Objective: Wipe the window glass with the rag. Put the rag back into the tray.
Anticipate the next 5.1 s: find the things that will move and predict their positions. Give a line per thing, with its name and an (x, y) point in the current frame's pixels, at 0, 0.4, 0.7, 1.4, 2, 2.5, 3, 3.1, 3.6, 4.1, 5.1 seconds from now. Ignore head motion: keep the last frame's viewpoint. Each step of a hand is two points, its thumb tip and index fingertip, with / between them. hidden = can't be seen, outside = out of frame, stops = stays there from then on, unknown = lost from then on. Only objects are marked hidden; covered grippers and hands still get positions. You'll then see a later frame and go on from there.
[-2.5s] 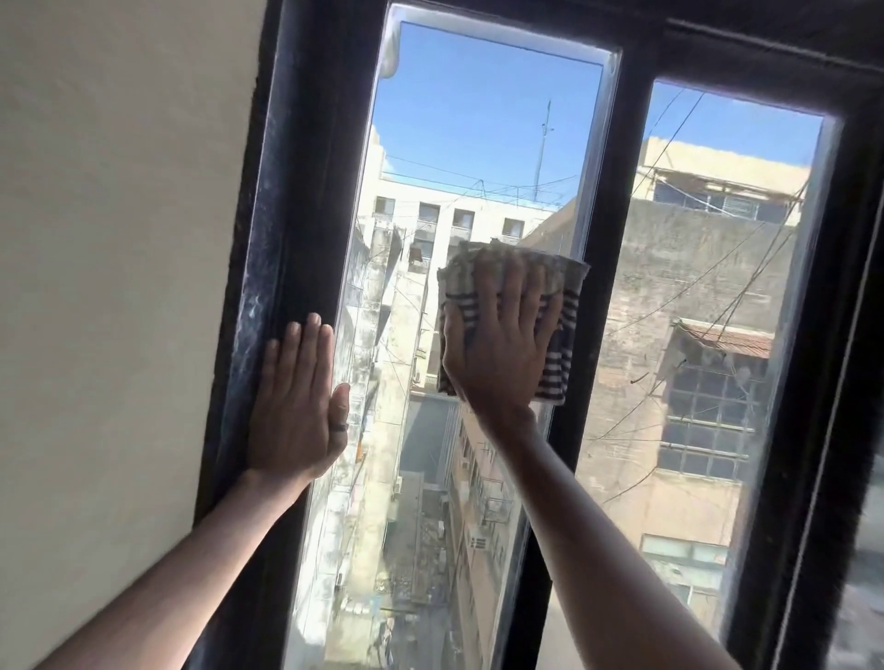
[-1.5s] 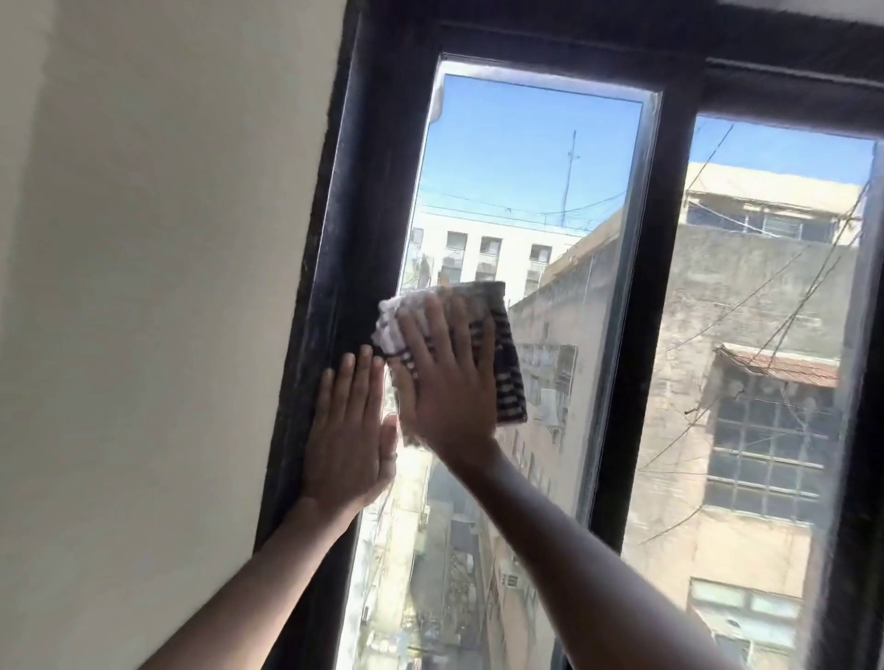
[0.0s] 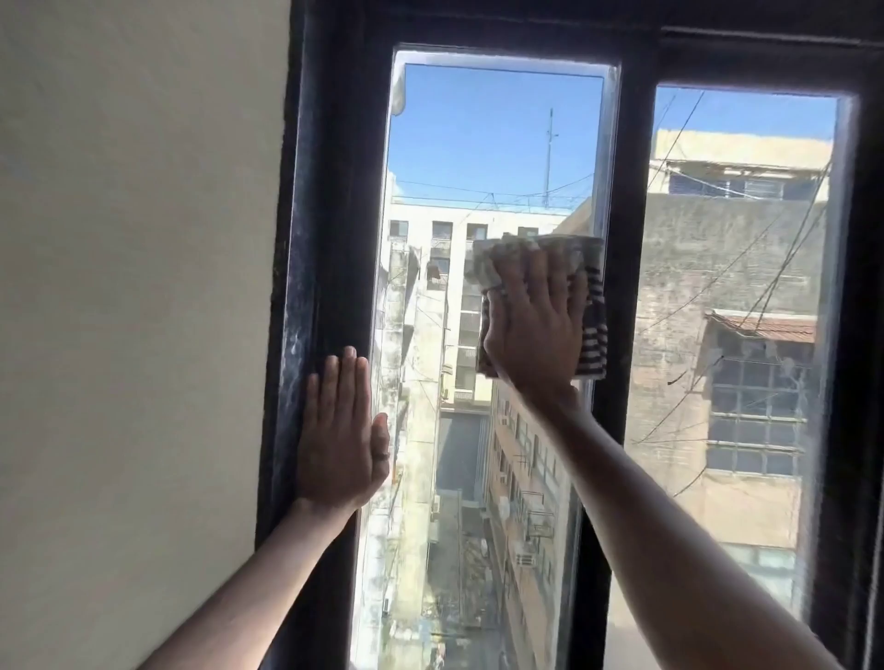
blue and white checkered rag: (540, 307) (491, 317) (535, 334) (700, 389) (702, 403) (747, 442) (789, 422) (785, 363) (742, 320) (767, 331) outside
left hand: (375, 412)/(354, 362) (373, 410)/(352, 358) (371, 411)/(351, 360) (629, 375)/(620, 320) (627, 376)/(625, 322) (629, 377)/(622, 322) (626, 375)/(623, 319) (621, 369)/(619, 314) (629, 376)/(626, 321) (630, 375)/(620, 320) outside
right hand: (502, 284)/(509, 246) (444, 306)/(448, 263) (523, 342)/(500, 285) (639, 386)/(638, 337) (654, 398)/(653, 353) (688, 435)/(696, 390) (737, 401)/(767, 358) (742, 339)/(770, 300) (693, 300)/(723, 261) (730, 308)/(742, 267) outside

